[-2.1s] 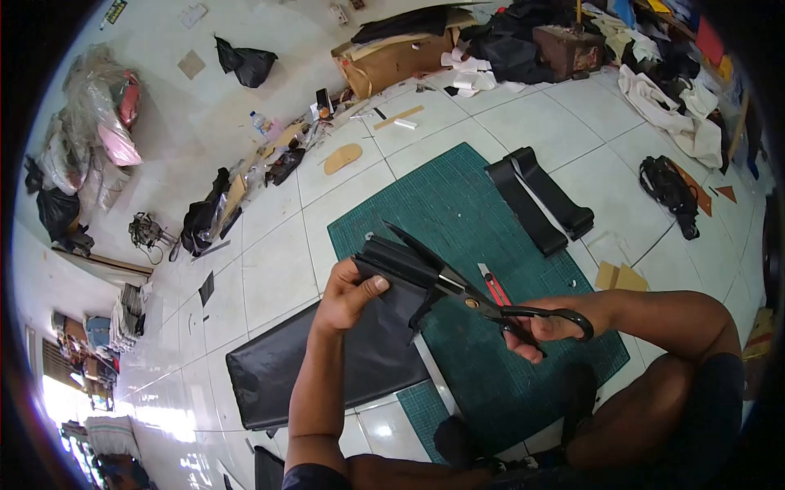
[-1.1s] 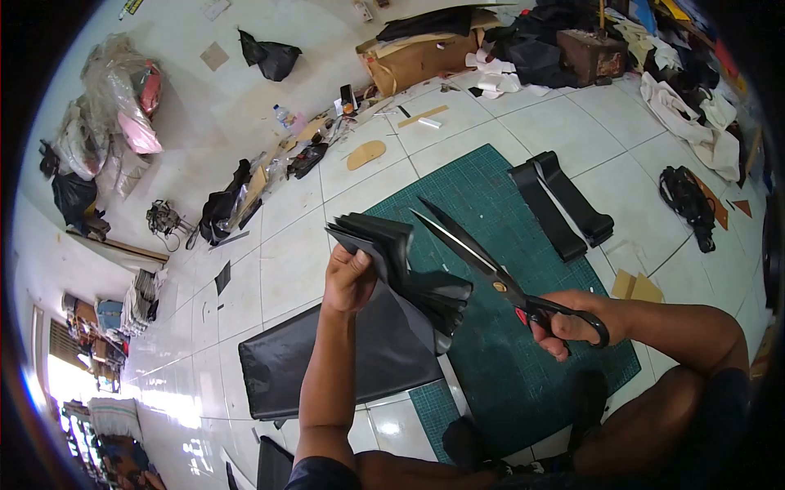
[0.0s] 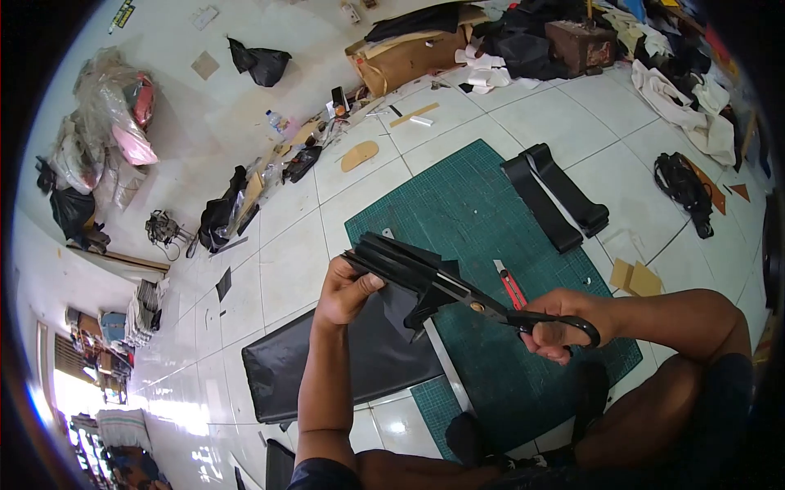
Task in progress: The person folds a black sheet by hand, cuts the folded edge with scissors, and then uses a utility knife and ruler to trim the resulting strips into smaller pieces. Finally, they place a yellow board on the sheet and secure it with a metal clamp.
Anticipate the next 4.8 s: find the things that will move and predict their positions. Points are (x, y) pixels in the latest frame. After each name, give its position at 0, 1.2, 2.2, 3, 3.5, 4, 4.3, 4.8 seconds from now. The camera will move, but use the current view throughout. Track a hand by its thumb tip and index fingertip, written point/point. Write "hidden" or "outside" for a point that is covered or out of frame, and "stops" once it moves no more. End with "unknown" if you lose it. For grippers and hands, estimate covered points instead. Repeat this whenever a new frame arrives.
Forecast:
bundle of black fabric strips: (405, 279) (376, 287) (407, 285) (365, 245) (391, 226) (375, 200) (349, 216) (353, 225)
large black scissors: (483, 309) (483, 314) (473, 299) (587, 296) (592, 323) stops
left hand: (377, 281)/(387, 267) (336, 275)/(342, 248) (390, 285)/(403, 266) (316, 213)/(318, 187) (335, 183)/(339, 158) (298, 140)/(311, 123) (255, 159)/(270, 140) (267, 177)/(278, 164)
right hand: (535, 334)/(535, 354) (547, 335)/(527, 360) (530, 312)/(526, 348) (594, 331)/(602, 313) (565, 292)/(568, 265) (402, 252)/(403, 228) (436, 285)/(433, 270) (437, 278)/(440, 264)

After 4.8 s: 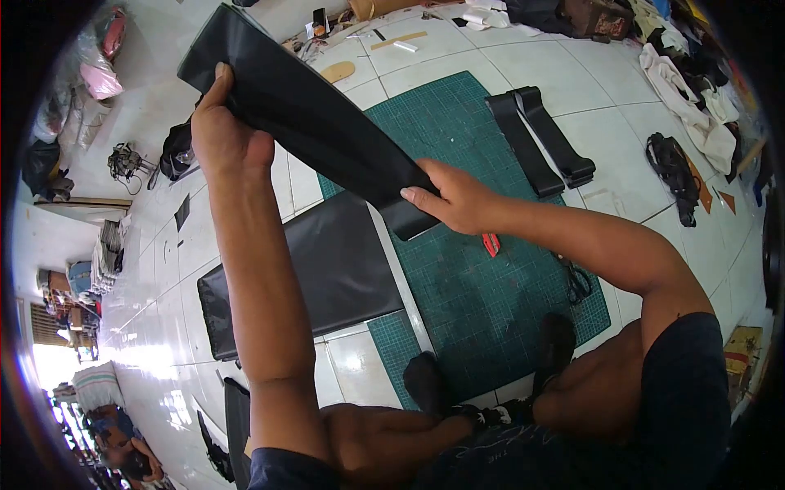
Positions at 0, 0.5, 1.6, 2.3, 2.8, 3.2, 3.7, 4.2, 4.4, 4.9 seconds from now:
bundle of black fabric strips: (313, 122) (353, 182) (431, 249) (476, 276) (433, 165) (408, 136) (394, 137) (394, 134) (389, 128) (380, 126)
left hand: (220, 67)/(235, 54) (276, 129)/(285, 125) (485, 277)/(484, 267) (483, 268)/(483, 267) (419, 157)/(429, 152) (393, 143)/(401, 132) (374, 148)/(382, 133) (375, 147)/(385, 129) (375, 138)/(387, 123) (366, 138)/(370, 119)
right hand: (407, 193)/(411, 179) (422, 226)/(433, 217) (488, 287)/(495, 277) (494, 272)/(499, 262) (462, 206)/(462, 193) (421, 160)/(439, 162) (399, 154)/(400, 150) (404, 140)/(405, 143) (401, 138)/(399, 137) (397, 135)/(395, 130)

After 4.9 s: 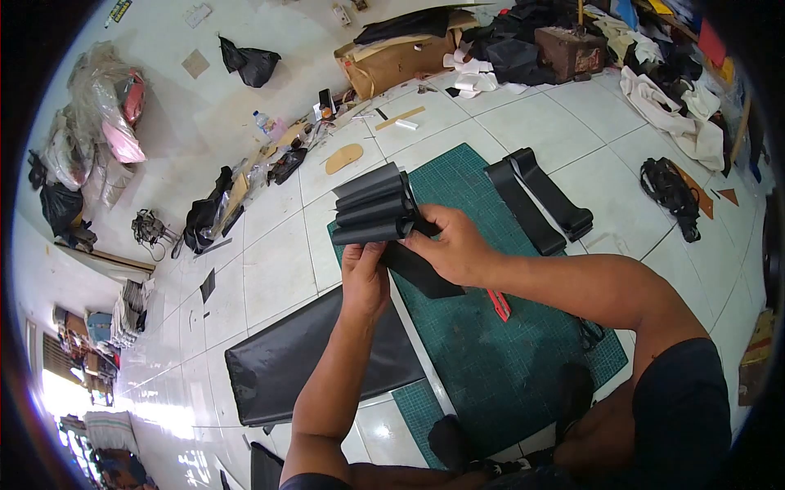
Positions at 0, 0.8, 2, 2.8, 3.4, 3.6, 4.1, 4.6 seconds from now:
bundle of black fabric strips: (386, 227) (323, 260) (344, 264) (356, 269) (386, 276) stops
large black scissors: (586, 326) (568, 309) (551, 304) (439, 297) (420, 281) (421, 278) (415, 277) (417, 283)
left hand: (376, 237)/(377, 219) (286, 246)/(294, 231) (320, 247)/(331, 227) (344, 249)/(350, 242) (376, 256)/(383, 250) (371, 255)/(378, 250) (376, 259)/(383, 254) (377, 260)/(384, 256)
right hand: (400, 235)/(399, 229) (581, 331)/(587, 313) (565, 338)/(569, 327) (480, 341)/(491, 328) (452, 321)/(462, 307) (455, 326)/(464, 304) (450, 317)/(458, 310) (450, 318)/(481, 322)

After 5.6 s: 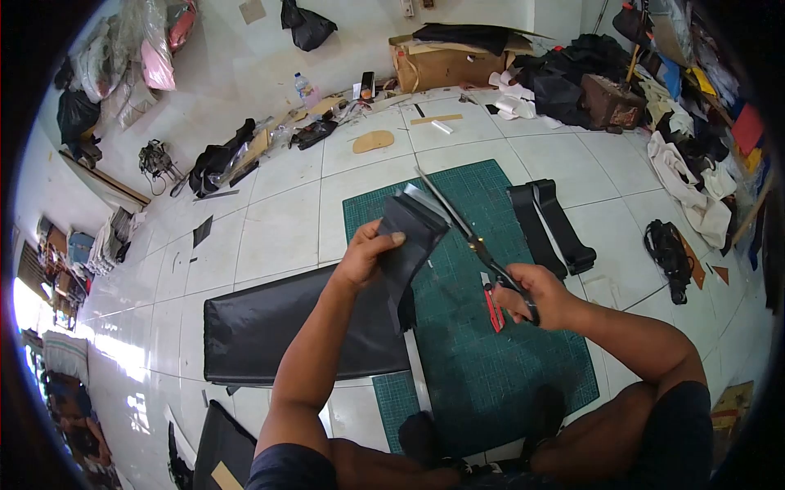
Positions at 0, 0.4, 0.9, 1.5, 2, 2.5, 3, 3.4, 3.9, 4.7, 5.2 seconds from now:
bundle of black fabric strips: (407, 251) (373, 242) (384, 244) (407, 247) (407, 246) (408, 252) (375, 246) (388, 244) (401, 246) (408, 248) (366, 246)
large black scissors: (476, 245) (469, 281) (465, 282) (468, 276) (472, 277) (467, 267) (475, 285) (471, 281) (464, 280) (463, 270) (485, 268)
left hand: (401, 237)/(408, 229) (349, 213)/(363, 194) (370, 224)/(380, 214) (392, 241)/(404, 226) (393, 243)/(403, 231) (392, 243)/(404, 231) (349, 216)/(364, 196) (361, 233)/(378, 206) (373, 247)/(392, 222) (386, 255)/(401, 235) (326, 219)/(347, 196)
right hand: (490, 297)/(506, 302) (518, 311)/(492, 336) (500, 319)/(495, 331) (515, 302)/(493, 330) (507, 312)/(507, 327) (499, 307)/(502, 321) (530, 309)/(501, 341) (528, 296)/(498, 343) (520, 293)/(488, 345) (510, 300)/(495, 332) (546, 304)/(504, 334)

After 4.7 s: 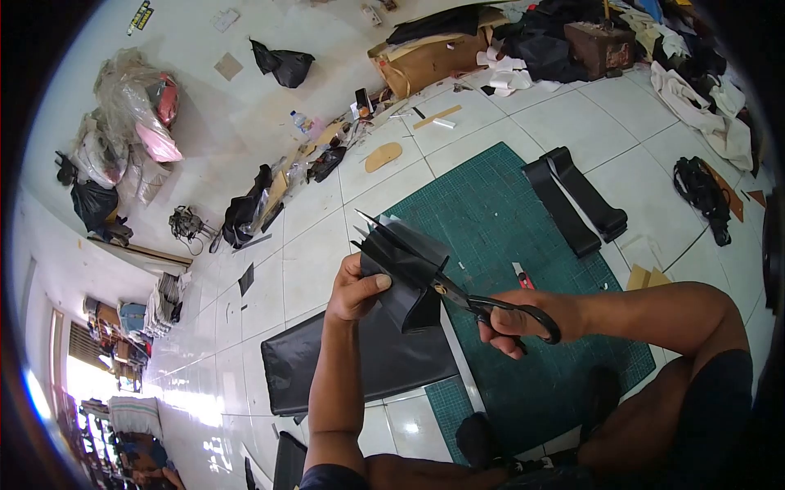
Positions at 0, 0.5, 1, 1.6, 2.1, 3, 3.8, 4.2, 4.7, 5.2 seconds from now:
bundle of black fabric strips: (405, 272) (368, 278) (374, 273) (387, 277) (398, 278) (361, 278) (368, 277) (385, 278) (372, 267) (365, 246)
large black scissors: (446, 290) (466, 284) (455, 312) (450, 306) (447, 298) (449, 317) (446, 318) (443, 304) (508, 242) (684, 282)
left hand: (383, 284)/(396, 261) (324, 263)/(339, 235) (340, 271)/(350, 232) (352, 291)/(367, 245) (369, 288)/(383, 265) (324, 279)/(339, 237) (329, 291)/(341, 238) (359, 296)/(367, 250) (341, 263)/(348, 222) (323, 238)/(334, 223)
right hand: (493, 315)/(498, 342) (532, 315)/(507, 344) (516, 332)/(501, 369) (512, 315)/(503, 369) (499, 307)/(495, 359) (518, 315)/(491, 382) (525, 317)/(511, 383) (512, 295)/(495, 373) (536, 296)/(544, 296) (673, 306)/(681, 308)

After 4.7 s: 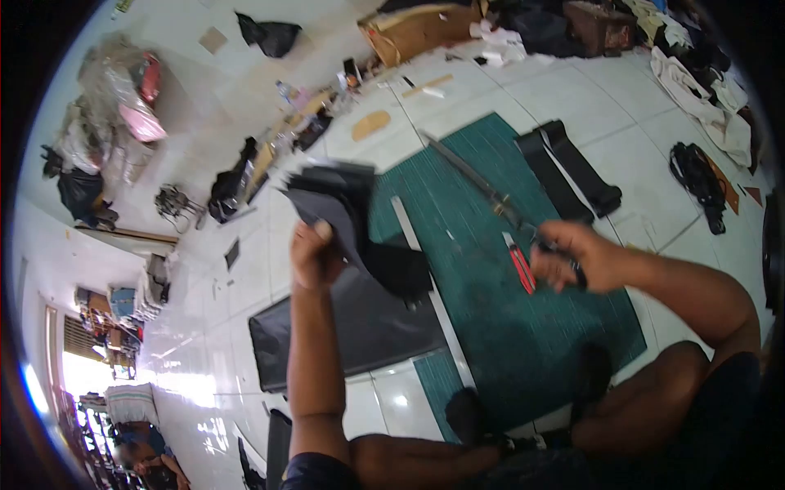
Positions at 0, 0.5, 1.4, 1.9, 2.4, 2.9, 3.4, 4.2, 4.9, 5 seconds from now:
bundle of black fabric strips: (356, 233) (348, 211) (389, 178) (449, 276) (425, 245) (463, 249) (499, 237) (497, 277) (511, 282) (510, 281)
large black scissors: (503, 206) (677, 265) (675, 281) stops
red utility knife: (520, 263) (520, 263) (520, 263) (520, 263) (518, 250) (596, 271) (607, 283) stops
left hand: (323, 228)/(330, 185) (303, 203)/(315, 186) (334, 138)/(355, 128) (407, 250)/(414, 246) (395, 245)/(399, 229) (427, 237)/(428, 227) (492, 230)/(486, 218) (443, 279)/(448, 269) (460, 300)/(462, 299) (459, 300)/(460, 300)
right hand: (533, 265)/(540, 267) (665, 288)/(674, 291) (473, 276)/(475, 211) (499, 312)/(499, 300) (520, 277)/(517, 260) (599, 294)/(596, 283) (526, 280)/(525, 235) (554, 270)/(553, 267) (557, 255)/(555, 246) (557, 254)/(557, 246)

